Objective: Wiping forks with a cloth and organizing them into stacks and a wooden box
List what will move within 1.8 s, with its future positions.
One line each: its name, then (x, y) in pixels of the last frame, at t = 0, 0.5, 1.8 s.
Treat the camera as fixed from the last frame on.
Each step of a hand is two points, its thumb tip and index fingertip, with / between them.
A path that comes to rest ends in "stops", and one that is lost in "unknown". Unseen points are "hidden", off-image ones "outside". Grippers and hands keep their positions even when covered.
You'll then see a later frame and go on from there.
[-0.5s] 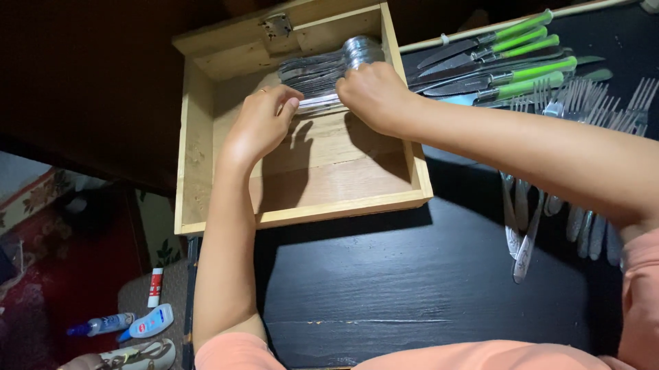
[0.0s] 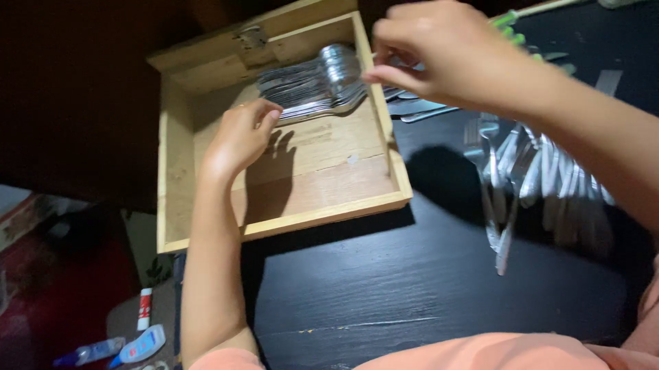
silver metal fork: hidden (534, 165) (308, 129)
left hand: (275, 113)/(282, 113) (284, 113)/(288, 114) (277, 130)/(277, 132)
right hand: (370, 86)/(394, 72) (533, 167)/(527, 140) (344, 112)/(348, 119)

